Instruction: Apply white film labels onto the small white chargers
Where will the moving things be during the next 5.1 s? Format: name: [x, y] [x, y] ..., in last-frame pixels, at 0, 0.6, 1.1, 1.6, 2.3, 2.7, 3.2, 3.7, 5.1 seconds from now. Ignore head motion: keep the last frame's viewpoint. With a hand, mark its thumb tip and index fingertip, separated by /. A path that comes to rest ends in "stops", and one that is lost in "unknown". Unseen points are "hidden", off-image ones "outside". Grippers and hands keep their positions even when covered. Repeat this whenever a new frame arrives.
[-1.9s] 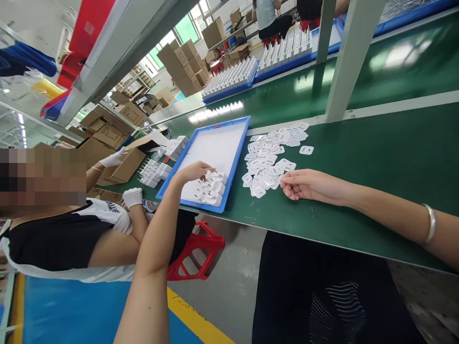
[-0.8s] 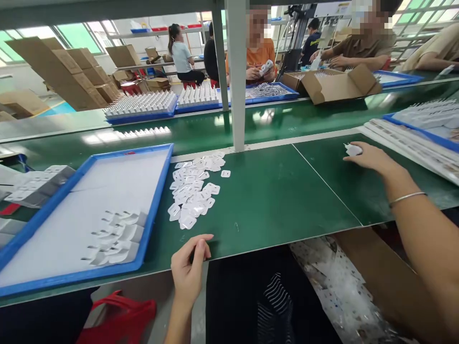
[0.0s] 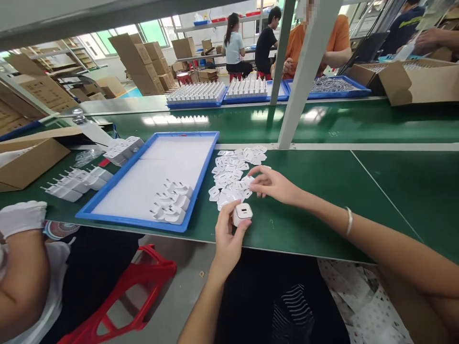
white charger: [242, 215] [245, 219] [243, 221] [247, 218] [251, 220] stops
white film label: [247, 182] [259, 194] [260, 206] [261, 212] [257, 217] stops
left hand: [249, 220]/[243, 202] [250, 226]/[246, 209] [259, 226]/[251, 211] [256, 227]/[252, 207] [264, 230]/[259, 208] [266, 231]/[260, 208] stops
right hand: [248, 193]/[245, 184] [259, 194]/[257, 190] [263, 204]/[262, 200] [262, 209]/[267, 213] [258, 218]/[263, 220] [259, 221]/[265, 221] [259, 220]/[269, 216] [259, 219]/[274, 212] [259, 219]/[279, 213]

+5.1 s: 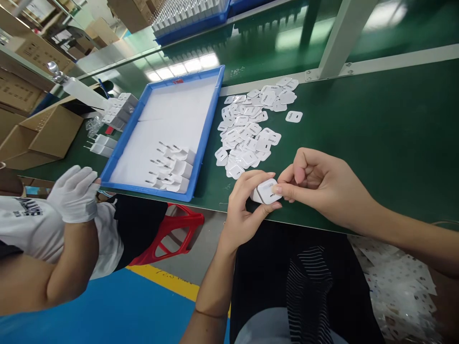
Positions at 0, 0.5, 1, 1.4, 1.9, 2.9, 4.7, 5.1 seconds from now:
white charger: [263, 192] [263, 192] [262, 197] [260, 200] [253, 203] [172, 187] [174, 182] [174, 182]
white film label: [269, 191] [269, 191] [265, 196] [262, 199] [254, 202] hidden hidden hidden
left hand: [283, 206]/[276, 177] [283, 206]/[277, 177] [279, 214]/[277, 180] [275, 214]/[274, 188] [265, 204]/[269, 198] [179, 187]/[158, 181] [280, 187]/[281, 190] [288, 201]/[282, 173]
right hand: [272, 192]/[305, 184] [274, 189]/[305, 184] [266, 198]/[291, 191] [284, 158]/[278, 191] [281, 156]/[276, 193] [268, 179]/[278, 198] unknown

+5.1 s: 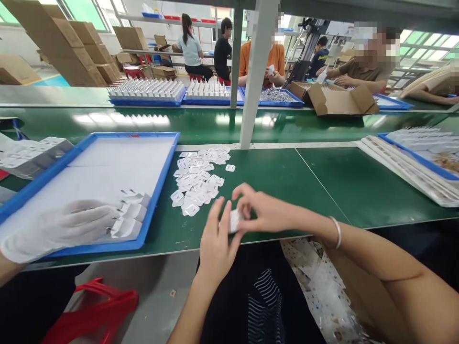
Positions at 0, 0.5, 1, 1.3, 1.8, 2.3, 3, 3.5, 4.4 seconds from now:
white charger: [235, 221] [229, 225] [218, 227] [221, 225] [225, 223] stops
white film label: [230, 168] [230, 168] [234, 174] [227, 208] [229, 214] [228, 216] [230, 216] [231, 214] [233, 213]
left hand: [238, 227]/[230, 205] [233, 227]/[229, 215] [233, 227]/[223, 222] [220, 229]/[222, 214] [232, 229]/[231, 214] [233, 229]/[232, 216] [235, 231]/[235, 216] [238, 232]/[233, 216] [232, 234]/[230, 213]
right hand: [241, 221]/[235, 197] [227, 169]/[229, 165] [236, 176]/[235, 173] [230, 206]/[235, 205] [231, 218]/[237, 215] [230, 219]/[236, 217] [230, 220]/[239, 219] [229, 219]/[239, 217] [238, 215]/[243, 221]

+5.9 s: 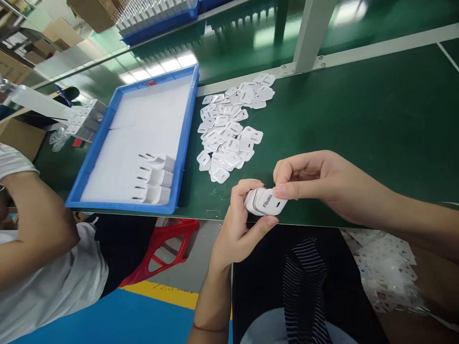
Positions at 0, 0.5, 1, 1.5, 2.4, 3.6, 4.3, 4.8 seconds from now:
white charger: [257, 201] [257, 201] [258, 202] [259, 203] [261, 203] [261, 205] [254, 211] [254, 214]
white film label: [270, 202] [270, 201] [270, 203] [270, 204] [272, 204] [269, 206] [256, 212] [255, 215]
left hand: [273, 220]/[262, 187] [274, 221]/[263, 188] [277, 221]/[265, 189] [279, 222]/[268, 190] [272, 222]/[271, 190] [283, 227]/[269, 192] [272, 241]/[258, 198] [272, 235]/[265, 202]
right hand: [270, 195]/[286, 200] [267, 194]/[287, 200] [264, 192]/[286, 200] [264, 196]/[289, 198] [261, 196]/[290, 199] [270, 195]/[296, 206] [270, 178]/[269, 207] [267, 182]/[273, 210]

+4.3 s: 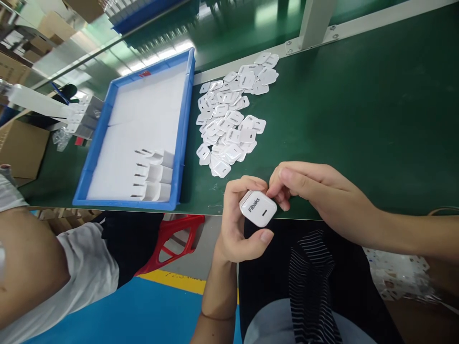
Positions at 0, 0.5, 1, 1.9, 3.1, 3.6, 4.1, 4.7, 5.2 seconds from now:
white charger: [256, 207] [256, 211] [260, 216] [248, 215] [135, 196] stops
white film label: [259, 208] [258, 212] [265, 218] [253, 216] hidden hidden hidden hidden hidden
white charger: hidden hidden hidden hidden hidden hidden hidden [299, 177] [239, 209]
left hand: [277, 240]/[261, 194] [276, 233]/[268, 198] [269, 235]/[281, 207] [243, 207]/[265, 211] [120, 195]/[132, 186] [95, 190]/[127, 194] [216, 205]/[215, 195] [273, 203]/[254, 170] [267, 208]/[253, 188]
right hand: [273, 171]/[273, 203] [269, 176]/[277, 206] [266, 187]/[251, 189] [263, 173]/[255, 195] [264, 171]/[260, 194] [260, 170]/[259, 189] outside [302, 189]/[311, 145] [253, 135]/[247, 125]

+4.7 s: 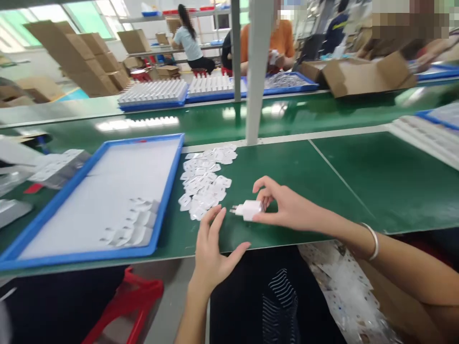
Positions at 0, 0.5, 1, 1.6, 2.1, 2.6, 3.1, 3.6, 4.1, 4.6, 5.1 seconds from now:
white charger: [249, 210] [219, 237] [225, 237] [219, 236] [220, 236] [211, 231] [219, 234] stops
white film label: hidden [225, 185] [234, 185] [241, 184] [244, 184] [234, 211] [229, 231] stops
left hand: [243, 239]/[228, 211] [238, 241]/[228, 225] [241, 242]/[231, 225] [238, 241]/[229, 225] [238, 241]/[229, 226] [222, 239]/[218, 218] [236, 246]/[228, 223] [236, 246]/[228, 223] [235, 245]/[226, 222] [235, 246]/[228, 222] [238, 249]/[230, 224]
right hand: [255, 221]/[257, 196] [227, 190]/[223, 184] [233, 190]/[233, 181] [242, 188]/[243, 182] [244, 188]/[245, 181] [233, 209]/[236, 208] [228, 230]/[233, 230] [228, 233]/[233, 231] [226, 231]/[232, 227] [225, 231]/[237, 223] [226, 234]/[238, 224]

